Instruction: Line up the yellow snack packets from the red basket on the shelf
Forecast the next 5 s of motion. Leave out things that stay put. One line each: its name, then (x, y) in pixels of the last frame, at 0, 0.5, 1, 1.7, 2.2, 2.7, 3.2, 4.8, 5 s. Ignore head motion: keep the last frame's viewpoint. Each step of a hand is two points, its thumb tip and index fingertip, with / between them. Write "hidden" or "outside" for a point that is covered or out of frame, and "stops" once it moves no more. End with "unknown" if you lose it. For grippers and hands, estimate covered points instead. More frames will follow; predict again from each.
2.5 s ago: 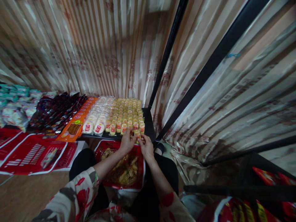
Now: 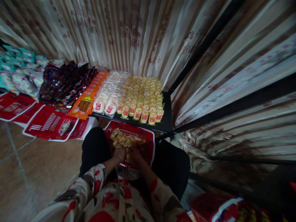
yellow snack packet: hidden (129, 149) (133, 142) (130, 114) (130, 111) (131, 110) (131, 109) (132, 112) (132, 112)
yellow snack packet: hidden hidden hidden hidden hidden hidden hidden (129, 145) (133, 138)
left hand: (124, 156)/(125, 151) (126, 144)/(127, 146) unknown

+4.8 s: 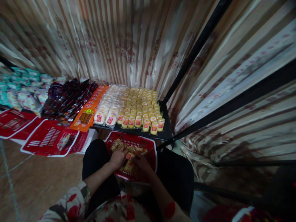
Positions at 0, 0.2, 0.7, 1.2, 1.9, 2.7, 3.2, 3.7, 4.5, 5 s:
yellow snack packet: (130, 156) (134, 149) (137, 133) (139, 122) (139, 124) (139, 122) (139, 126) stops
left hand: (125, 157)/(129, 152) (131, 147)/(131, 140) (136, 131)/(137, 126) (140, 126)/(142, 121) (137, 133)/(140, 126) (138, 133)/(141, 126) (135, 138)/(139, 132) (124, 159)/(123, 156) (118, 155)/(118, 153) unknown

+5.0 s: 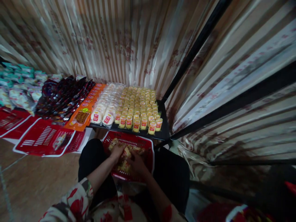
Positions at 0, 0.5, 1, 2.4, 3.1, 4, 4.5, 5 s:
yellow snack packet: (127, 152) (140, 147) (148, 139) (144, 126) stops
right hand: (127, 157)/(126, 151) (144, 146)/(146, 140) (148, 141)/(148, 138) (152, 133)/(151, 127) (152, 135)/(150, 127) (134, 150)/(131, 147) unknown

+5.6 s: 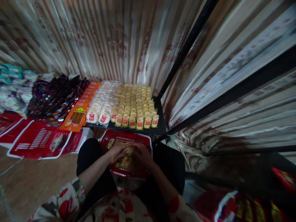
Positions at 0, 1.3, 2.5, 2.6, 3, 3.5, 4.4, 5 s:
yellow snack packet: (129, 150) (146, 141) (150, 124) (150, 125) (150, 124) (149, 123) (147, 122) (147, 125)
left hand: (129, 146)/(127, 146) (142, 147)/(140, 142) (149, 131)/(150, 122) (148, 131)/(150, 122) (148, 128)/(150, 122) (146, 127)/(149, 120) (146, 127)/(149, 120) (138, 134)/(141, 128)
right hand: (134, 152)/(131, 146) (152, 141)/(151, 136) (155, 132)/(153, 127) (154, 131)/(151, 127) (154, 132)/(150, 127) (154, 133)/(152, 126) (154, 128)/(154, 120) (150, 128)/(152, 122)

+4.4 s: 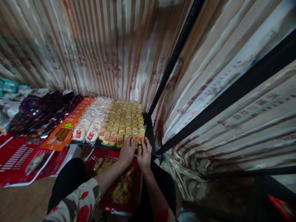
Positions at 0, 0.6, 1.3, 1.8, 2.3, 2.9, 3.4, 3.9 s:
yellow snack packet: hidden hidden hidden hidden hidden (117, 167) (125, 151) (136, 135)
left hand: (133, 146)/(137, 138) (125, 153)/(128, 147) (117, 168)/(121, 166) unknown
right hand: (141, 147)/(141, 138) (137, 147)/(140, 140) (137, 153)/(138, 147) (121, 175)/(117, 173) (124, 166)/(122, 163) (124, 169)/(125, 159) (129, 154)/(135, 139) (137, 136)/(141, 128)

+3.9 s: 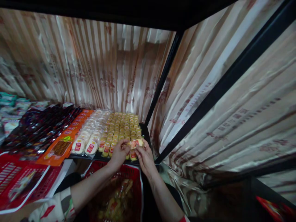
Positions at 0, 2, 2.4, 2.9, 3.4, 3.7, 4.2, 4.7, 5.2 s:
yellow snack packet: (136, 144) (145, 117) (142, 119) (142, 119) hidden hidden hidden hidden hidden
yellow snack packet: (139, 148) (139, 148) (141, 148) (147, 138) (145, 120) (145, 120) (143, 123) (141, 121) (141, 121)
yellow snack packet: hidden hidden hidden (141, 147) (141, 147) (141, 147) (141, 147) (141, 145) (137, 154)
left hand: (129, 144)/(129, 140) (144, 120)/(146, 119) (142, 134)/(144, 135) (150, 136)/(151, 134) (146, 118)/(148, 117) (144, 120)/(145, 120) (143, 120)/(144, 120) (141, 133)/(142, 136) (137, 150)/(140, 147)
right hand: (137, 144)/(139, 137) (145, 141)/(146, 137) (139, 149)/(143, 145) (146, 142)/(149, 138) (146, 124)/(147, 120) (145, 125)/(144, 122) (144, 124)/(142, 122) (142, 142)/(143, 141) (135, 154)/(139, 149)

